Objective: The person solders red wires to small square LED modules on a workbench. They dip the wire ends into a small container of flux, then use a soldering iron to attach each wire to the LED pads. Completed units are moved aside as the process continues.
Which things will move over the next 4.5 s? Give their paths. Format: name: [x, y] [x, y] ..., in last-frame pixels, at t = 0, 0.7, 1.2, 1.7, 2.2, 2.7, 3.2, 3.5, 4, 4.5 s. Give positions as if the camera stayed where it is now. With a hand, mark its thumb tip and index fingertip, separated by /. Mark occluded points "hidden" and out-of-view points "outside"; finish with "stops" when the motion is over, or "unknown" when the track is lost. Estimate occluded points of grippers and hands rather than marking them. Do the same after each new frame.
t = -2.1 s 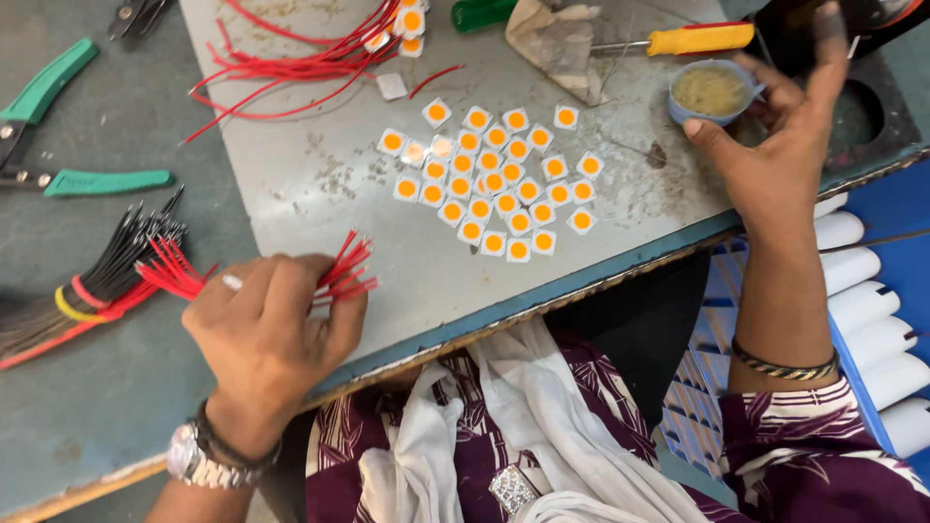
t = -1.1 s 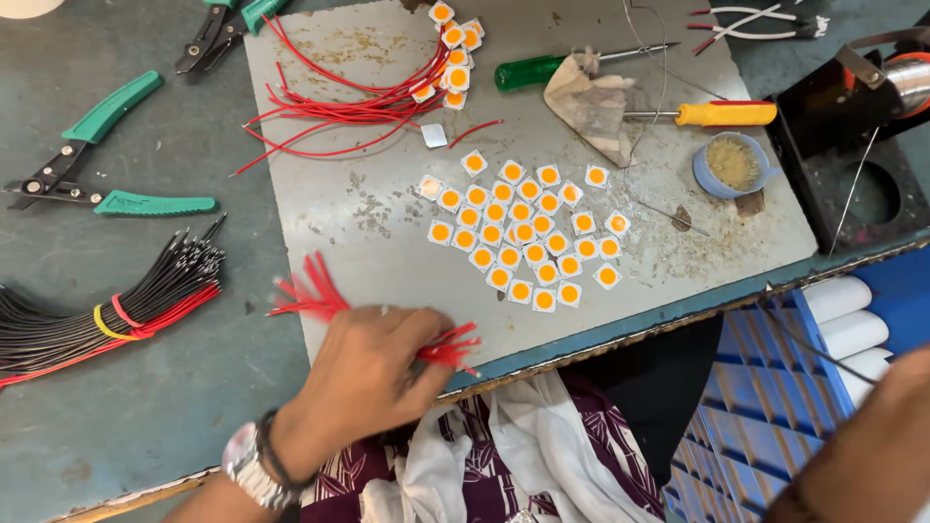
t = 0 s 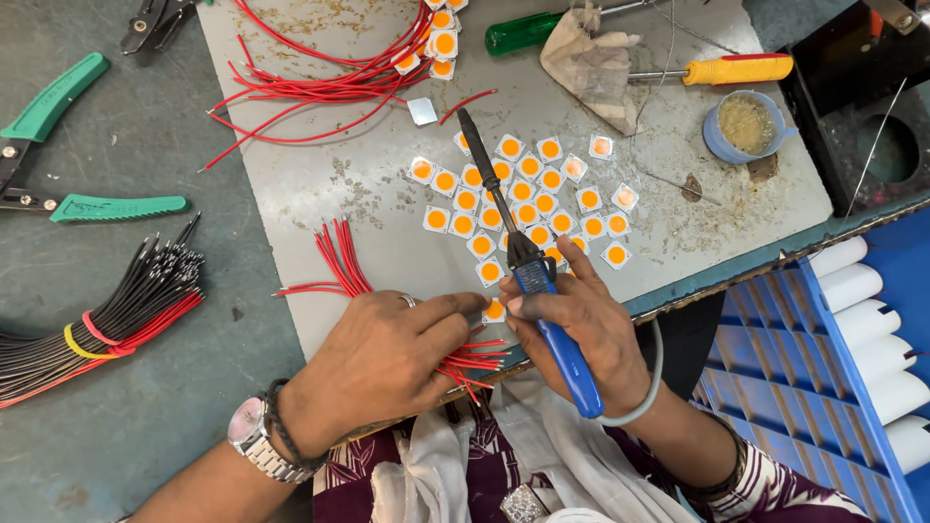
blue soldering iron: [535, 279] [746, 322] [685, 325] [667, 350] [672, 339] [715, 318] [929, 234] [914, 234] [870, 247] [870, 247]
right hand: [513, 318]/[521, 299] [795, 315]/[773, 306] [675, 319]/[681, 301] [643, 339]/[645, 329] [648, 326]/[654, 314] [739, 310]/[730, 294] outside outside outside/[921, 249] outside/[920, 264]

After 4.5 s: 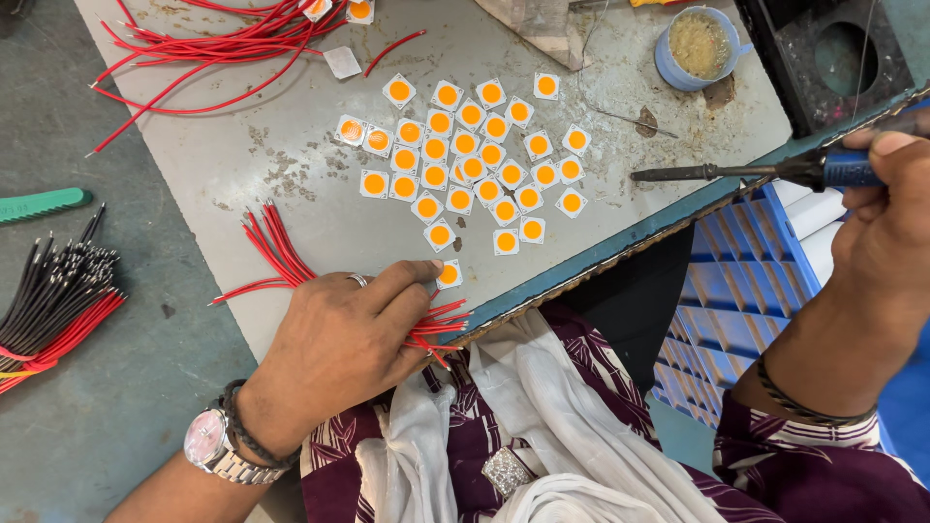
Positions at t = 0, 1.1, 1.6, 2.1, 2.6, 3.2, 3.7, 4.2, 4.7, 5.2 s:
bunch of red wires: [328, 293] [278, 263] [302, 276] [318, 291] [319, 291] [316, 288] stops
blue soldering iron: [831, 169] [615, 189] [499, 197] [476, 208] [460, 224] [650, 225] [622, 257] [604, 283] [609, 270] [600, 270]
square LED module with orange centre: [449, 273] [345, 128] [332, 149] stops
square LED module with orange centre: [440, 234] [440, 234] [440, 234] [447, 241] [436, 256] stops
left hand: [427, 338]/[420, 294] [360, 246]/[356, 217] [390, 279]/[393, 240] [406, 311]/[407, 280] [424, 313]/[410, 280] [424, 311]/[414, 274] [426, 306]/[409, 277] [417, 302]/[405, 277] stops
right hand: [892, 163]/[878, 180] [623, 232]/[608, 187] [470, 247]/[476, 207] [464, 257]/[458, 222] [457, 268]/[443, 236] [670, 229]/[675, 193] [592, 251]/[595, 236] [554, 281]/[563, 274] [557, 263]/[566, 260] [547, 267]/[557, 262]

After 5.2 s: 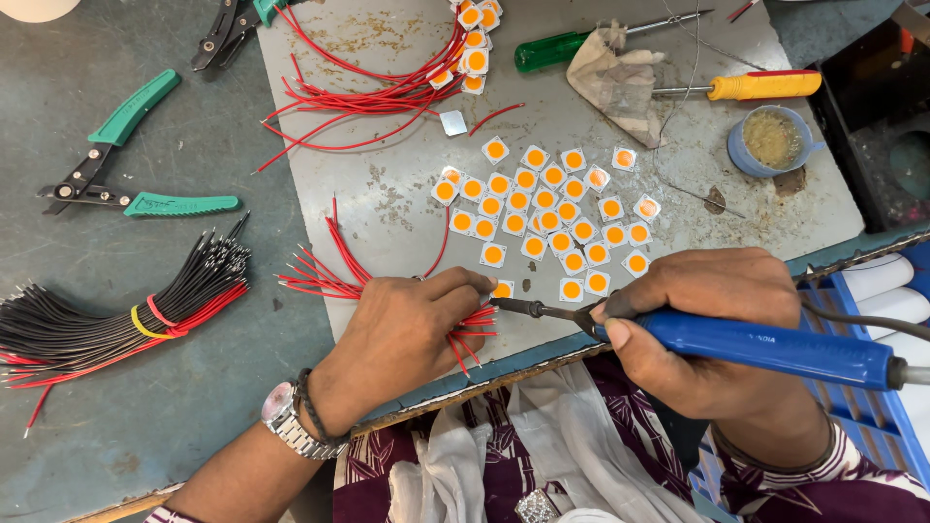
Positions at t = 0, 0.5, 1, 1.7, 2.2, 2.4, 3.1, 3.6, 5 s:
bunch of red wires: [388, 301] [390, 301] [394, 298] [340, 241] [361, 269] [371, 280] [381, 283] [386, 283] [397, 282]
blue soldering iron: [666, 328] [694, 312] [547, 253] [549, 222] [544, 234] [528, 240] [518, 255] [664, 253] [683, 298]
square LED module with orange centre: [503, 291] [503, 291] [504, 289] [432, 214] hidden hidden hidden hidden hidden
square LED module with orange centre: [493, 254] [493, 254] [493, 254] [493, 254] [493, 254] [493, 254] [497, 279] [504, 275] [504, 275]
left hand: [476, 331]/[471, 307] [479, 333]/[477, 303] [482, 334]/[477, 300] [420, 233]/[415, 221] [442, 273]/[435, 258] [449, 301]/[449, 280] [463, 310]/[465, 285] [471, 315]/[476, 283] [484, 311]/[484, 286]
right hand: [614, 318]/[622, 315] [656, 303]/[664, 290] [545, 269]/[527, 248] [542, 259]/[537, 232] [528, 267]/[530, 228] [516, 276]/[517, 242] [509, 287]/[501, 258] [652, 276]/[661, 226] [645, 285]/[651, 273]

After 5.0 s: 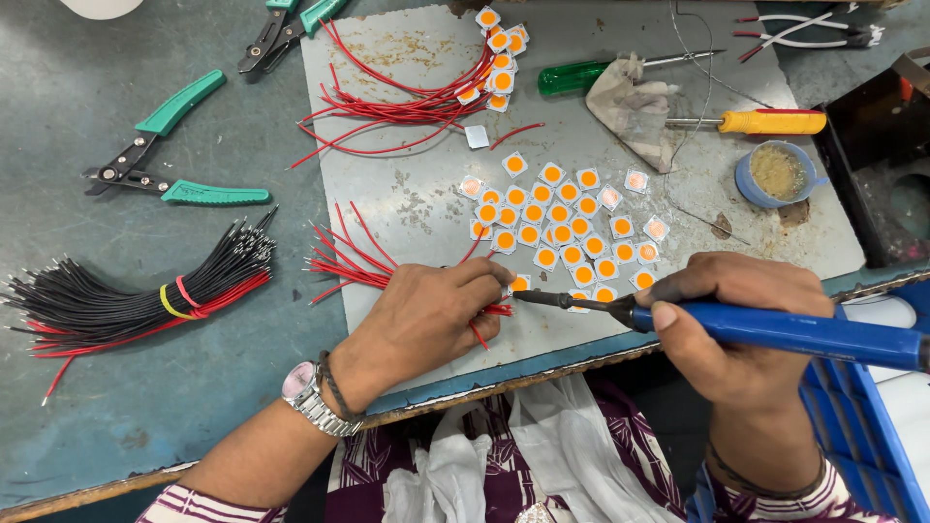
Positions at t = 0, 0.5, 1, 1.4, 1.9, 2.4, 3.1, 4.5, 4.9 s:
bunch of red wires: [411, 288] [411, 288] [413, 289] [413, 289] [378, 283] [346, 248] [393, 282] [403, 296] [415, 301]
blue soldering iron: [695, 318] [687, 325] [686, 323] [700, 326] [698, 253] [507, 221] [569, 246] [558, 274] [551, 277]
square LED module with orange centre: [519, 285] [519, 285] [519, 285] [519, 285] [483, 278] [444, 233] [472, 234] [483, 273] hidden
square LED module with orange centre: hidden hidden hidden hidden hidden hidden [525, 283] [530, 297] [520, 304]
left hand: [494, 322]/[495, 297] [495, 319]/[494, 298] [496, 318]/[497, 297] [498, 323]/[500, 297] [460, 308]/[461, 286] [414, 257]/[404, 244] [466, 290]/[476, 264] [480, 332]/[483, 308] [489, 345]/[491, 313]
right hand: [658, 303]/[663, 293] [650, 314]/[653, 300] [649, 312]/[649, 295] [668, 313]/[672, 295] [702, 267]/[699, 235] [525, 266]/[498, 223] [531, 293]/[555, 245] [534, 317]/[546, 274] [534, 316]/[537, 277]

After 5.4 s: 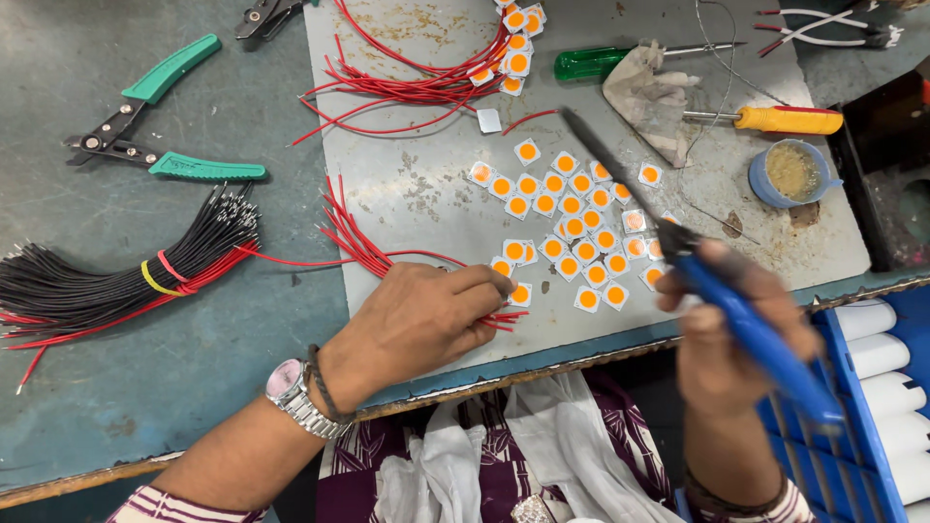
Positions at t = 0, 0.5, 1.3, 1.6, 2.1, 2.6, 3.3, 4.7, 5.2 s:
bunch of red wires: [411, 285] [411, 286] [416, 286] [416, 284] [372, 249] [363, 234] [399, 249] [400, 244] [398, 254]
blue soldering iron: [700, 272] [712, 344] [706, 339] [724, 322] [593, 240] [555, 241] [566, 239] stops
square LED module with orange centre: [519, 293] [519, 293] [519, 293] [521, 293] [446, 169] [448, 144] [455, 159] stops
left hand: [490, 332]/[499, 300] [493, 330]/[490, 304] [501, 323]/[488, 307] [497, 324]/[491, 302] [438, 261]/[431, 209] [425, 224]/[431, 210] [437, 231]/[465, 219] [437, 255]/[446, 233] [421, 246]/[423, 229]
right hand: [695, 305]/[713, 257] [706, 338]/[705, 325] [670, 330]/[677, 311] [707, 314]/[703, 304] [575, 269]/[574, 231] [541, 273]/[543, 245] [538, 274]/[551, 242] stops

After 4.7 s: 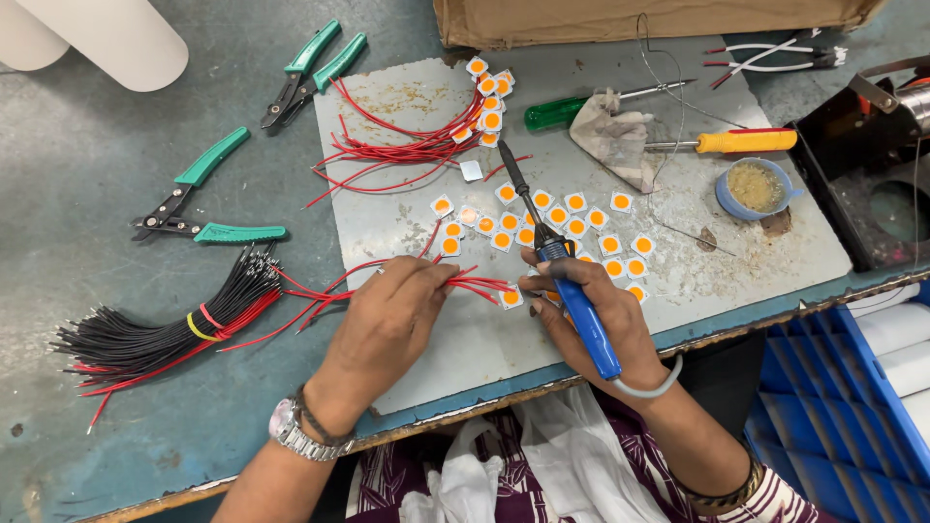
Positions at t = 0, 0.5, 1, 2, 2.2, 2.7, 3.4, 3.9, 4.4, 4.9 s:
bunch of red wires: [407, 286] [404, 295] [429, 355] [446, 358] [448, 359] [450, 357] [452, 357] [454, 356] [455, 357] [443, 342]
blue soldering iron: [561, 269] [558, 269] [537, 276] [766, 322] [741, 337] [693, 338] [676, 347] [674, 339] [681, 340] [693, 235]
square LED module with orange centre: [510, 296] [510, 296] [510, 302] [519, 322] [519, 322] [519, 322] [519, 322] [519, 322] [519, 322] [512, 311]
left hand: [441, 294]/[447, 273] [425, 286]/[424, 270] [477, 362]/[479, 341] [484, 363]/[485, 348] [488, 364]/[487, 347] [490, 366]/[492, 349] [490, 366]/[491, 348] [496, 365]/[491, 349] [500, 364]/[494, 347] [490, 347]/[484, 324]
right hand: [536, 305]/[547, 267] [533, 307]/[545, 270] [522, 313]/[522, 279] [817, 328]/[806, 308] [764, 333]/[768, 322] [676, 333]/[678, 325] [644, 339]/[653, 326] [641, 331]/[650, 320] [648, 332]/[657, 323] [678, 246]/[670, 211]

